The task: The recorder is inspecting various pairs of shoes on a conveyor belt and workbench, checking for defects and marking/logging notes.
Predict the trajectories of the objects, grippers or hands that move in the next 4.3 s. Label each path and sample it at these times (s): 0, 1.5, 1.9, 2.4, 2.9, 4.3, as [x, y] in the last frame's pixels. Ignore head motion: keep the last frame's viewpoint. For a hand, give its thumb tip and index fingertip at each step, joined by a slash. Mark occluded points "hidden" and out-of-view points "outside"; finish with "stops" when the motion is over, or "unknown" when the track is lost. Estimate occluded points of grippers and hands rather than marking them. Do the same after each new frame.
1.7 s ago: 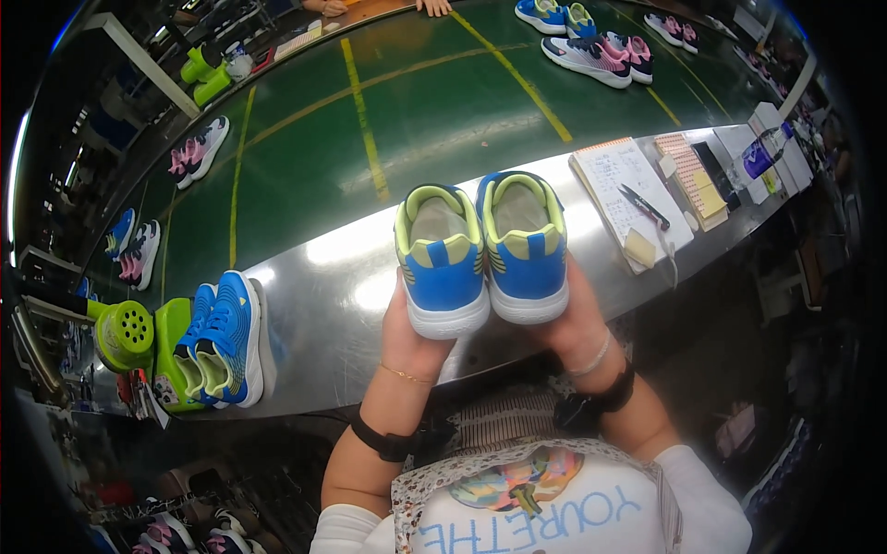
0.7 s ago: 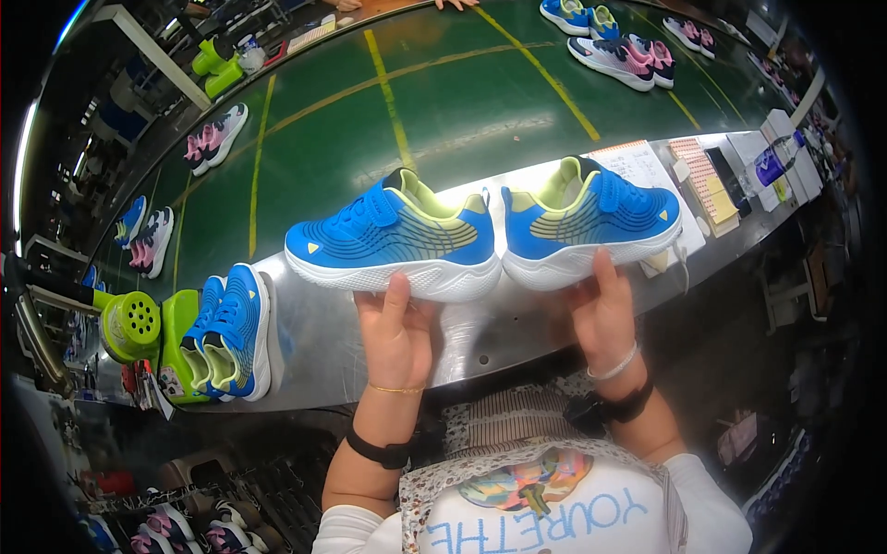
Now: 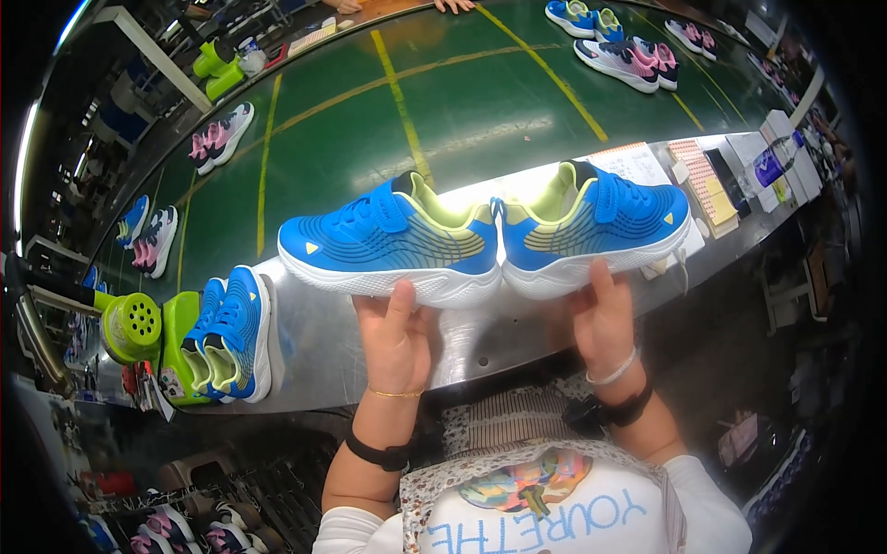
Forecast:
blue sneaker with lime lining: [392, 247] [468, 265] [470, 274] stops
blue sneaker with lime lining: [593, 231] [544, 236] [542, 237] [543, 238] [544, 239] [574, 222]
blue sneaker with lime lining: [244, 335] [244, 335] [250, 333] [266, 319] [284, 315] [352, 295]
left hand: [401, 280]/[379, 251] [443, 282]/[437, 257] [277, 371]/[233, 389] [294, 369]/[244, 379] [305, 371]/[259, 377] [319, 375]/[276, 359]
right hand: [602, 259]/[589, 236] [591, 243]/[578, 228] [593, 260]/[588, 241] [594, 260]/[586, 246] [593, 263]/[586, 247] [602, 296]/[632, 248]

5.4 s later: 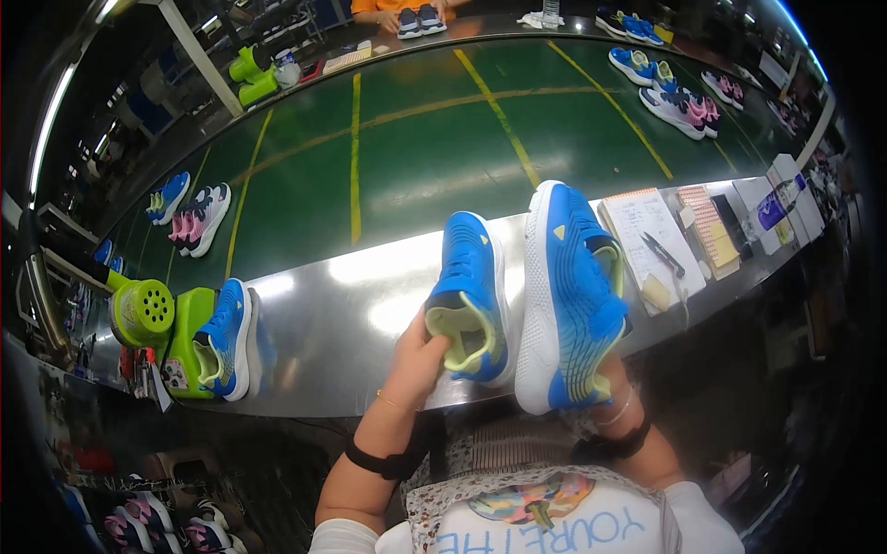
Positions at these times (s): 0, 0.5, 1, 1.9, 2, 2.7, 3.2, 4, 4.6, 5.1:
blue sneaker with lime lining: [467, 298] [447, 319] [431, 290] [434, 298] [432, 299] [437, 291] [451, 300] [496, 281] stops
blue sneaker with lime lining: [589, 257] [589, 257] [589, 257] [589, 257] [589, 257] [589, 257] [589, 257] [589, 257] [568, 228] [569, 244]
blue sneaker with lime lining: [568, 298] [550, 314] [519, 284] [522, 285] [520, 285] [522, 279] [571, 294] [418, 302] [396, 266] [259, 342]
left hand: [453, 339]/[446, 303] [416, 345]/[429, 322] [441, 371]/[404, 312] [450, 369]/[401, 317] [450, 369]/[401, 317] [454, 366]/[412, 312] [432, 343]/[427, 310] [401, 385]/[409, 332] [391, 330]/[387, 286] [250, 394]/[220, 364]
right hand: [583, 338]/[560, 319] [555, 341]/[533, 327] [519, 357]/[558, 278] [513, 356]/[558, 276] [512, 357]/[557, 277] [515, 354]/[560, 280] [574, 342]/[568, 309] [552, 364]/[562, 307] [580, 312]/[567, 273] [593, 319]/[578, 281]

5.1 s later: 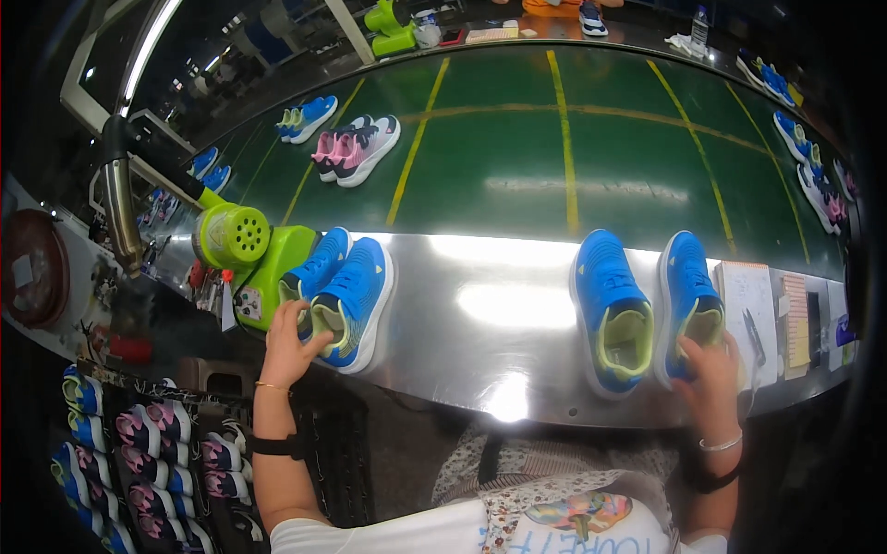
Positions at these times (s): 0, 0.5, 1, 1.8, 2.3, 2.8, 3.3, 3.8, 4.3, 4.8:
blue sneaker with lime lining: [613, 312] [601, 304] [712, 175] [640, 143] stops
blue sneaker with lime lining: [690, 305] [666, 276] [747, 175] [681, 155] stops
blue sneaker with lime lining: [353, 305] [373, 291] [597, 165] [735, 163] stops
blue sneaker with lime lining: [315, 270] [327, 266] [572, 123] [767, 180] stops
black thread snips: [755, 338] [755, 338] [755, 338] [752, 338] [790, 335] [799, 327] hidden hidden hidden hidden
pink, navy and white sneaker: [341, 145] [341, 145] [341, 145] [341, 145] [341, 145] [341, 145] [341, 145] [352, 142] [490, 217] [520, 315]
pink, navy and white sneaker: [369, 151] [369, 151] [369, 151] [369, 151] [369, 151] [369, 151] [369, 151] [406, 97] [562, 251] [589, 329]
left hand: [323, 347]/[300, 309] [325, 370]/[319, 334] [583, 196]/[579, 155] [664, 364]/[691, 344] [702, 413]/[734, 380] [516, 237]/[529, 193] [371, 169]/[347, 140] [383, 187]/[364, 175] [510, 316]/[488, 283] [502, 346]/[494, 305]
right hand: [678, 380]/[682, 340] [625, 391]/[628, 357] [733, 212]/[737, 187] [746, 364]/[754, 346] [780, 357]/[791, 344] [675, 412]/[679, 401] [679, 401]/[678, 401] [672, 398]/[671, 398] [619, 384]/[637, 350] [601, 364]/[623, 327]

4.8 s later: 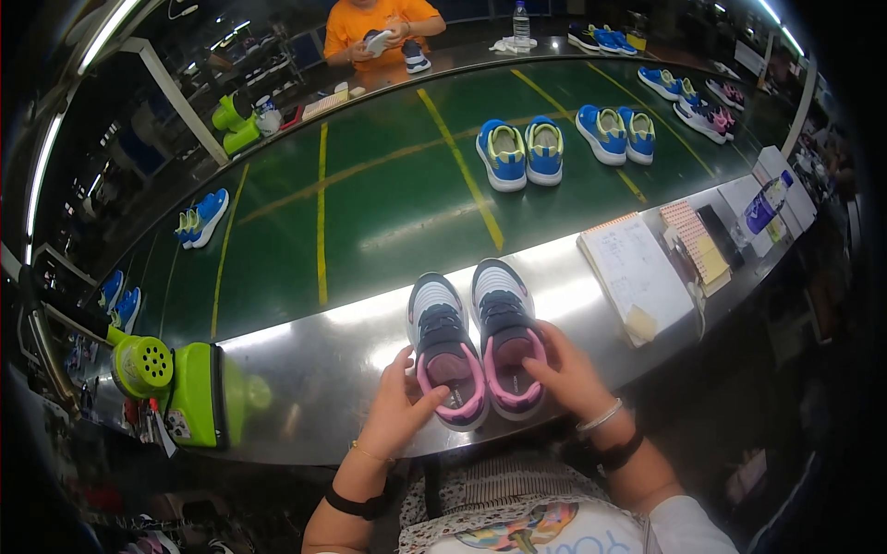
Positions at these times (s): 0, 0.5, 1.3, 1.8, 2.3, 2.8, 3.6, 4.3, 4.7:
pink, navy and white sneaker: [443, 349] [440, 349] [412, 343] [400, 343] [399, 361] [395, 368] [396, 353] [398, 358] [433, 338]
pink, navy and white sneaker: [507, 337] [524, 337] [506, 330] [489, 336] [473, 348] [481, 355] [474, 339] [444, 345] [499, 322]
left hand: [434, 382]/[413, 349] [423, 390]/[433, 361] [394, 390]/[394, 355] [415, 412]/[382, 368] [399, 409]/[384, 369] [359, 377]/[373, 355] [358, 361]/[388, 348] [364, 386]/[363, 360] [368, 405]/[362, 388]
right hand: [530, 362]/[539, 322] [554, 360]/[534, 338] [523, 389]/[524, 338] [496, 410]/[509, 357] [491, 401]/[491, 362] [497, 364]/[495, 331] [483, 343]/[449, 338] [439, 386]/[440, 360] [447, 414]/[447, 372]

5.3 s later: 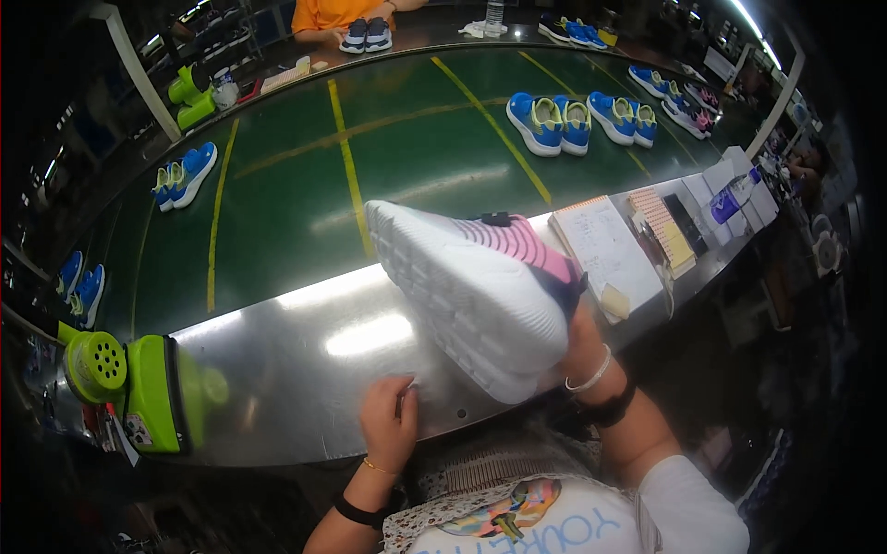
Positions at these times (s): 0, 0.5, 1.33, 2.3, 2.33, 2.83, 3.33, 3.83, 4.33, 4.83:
pink, navy and white sneaker: [471, 284] [449, 139] stops
pink, navy and white sneaker: [499, 363] [503, 122] stops
pink, navy and white sneaker: [378, 35] [374, 90] [371, 173] [486, 277] [491, 282] [337, 345] [290, 367] [264, 366] [245, 373] [253, 388]
pink, navy and white sneaker: [355, 37] [336, 122] [324, 216] [402, 293] [402, 295] [396, 303] [419, 302] [420, 286] [418, 289] [396, 317]
left hand: [410, 394]/[409, 381] [414, 396]/[414, 385] [353, 157]/[327, 142] [350, 351]/[365, 345] [344, 349]/[357, 341] [330, 352]/[318, 333] [317, 371]/[335, 353] [353, 392]/[309, 344] [336, 395]/[277, 363] [327, 392]/[304, 364]
right hand: [571, 317]/[514, 286] [479, 224]/[484, 199] [535, 343]/[536, 337] [520, 341]/[523, 333] [519, 339]/[522, 332] [422, 380]/[418, 330] [469, 362]/[467, 333] [457, 385]/[467, 376] [466, 373]/[462, 381] [440, 398]/[429, 377]

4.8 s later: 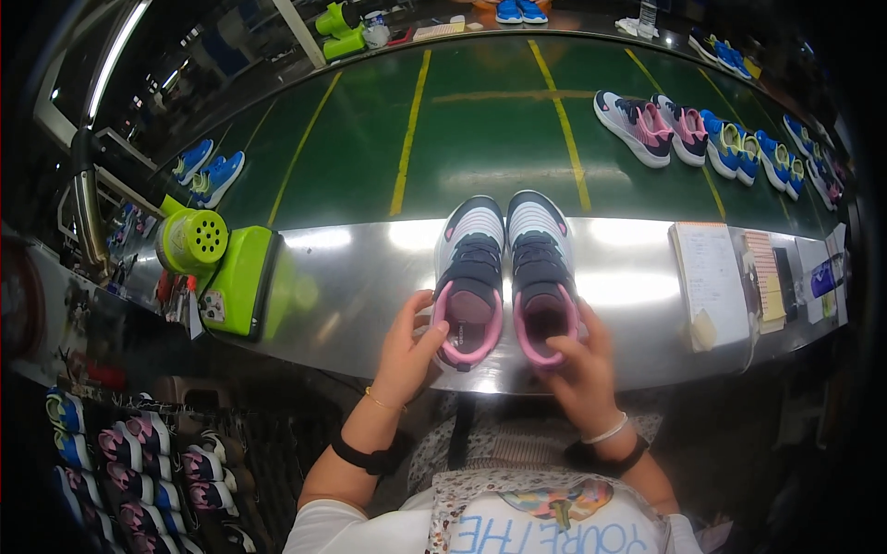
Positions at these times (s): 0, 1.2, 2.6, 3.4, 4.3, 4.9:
pink, navy and white sneaker: [470, 281] [472, 305] [468, 317] [481, 296] [358, 268] [414, 285]
pink, navy and white sneaker: [542, 277] [563, 262] [562, 254] stops
white paper shoe stuffing: hidden [485, 311] [475, 322] hidden [511, 305] [516, 286]
left hand: [448, 327]/[432, 293] [472, 334]/[450, 305] [442, 255]/[446, 256] [442, 347]/[462, 290] [304, 267]/[359, 238] [426, 301]/[396, 256]
right hand: [551, 371]/[553, 346] [602, 327]/[607, 298] [489, 396]/[496, 383] [502, 361]/[518, 306] [536, 362]/[554, 324] [520, 358]/[553, 325]

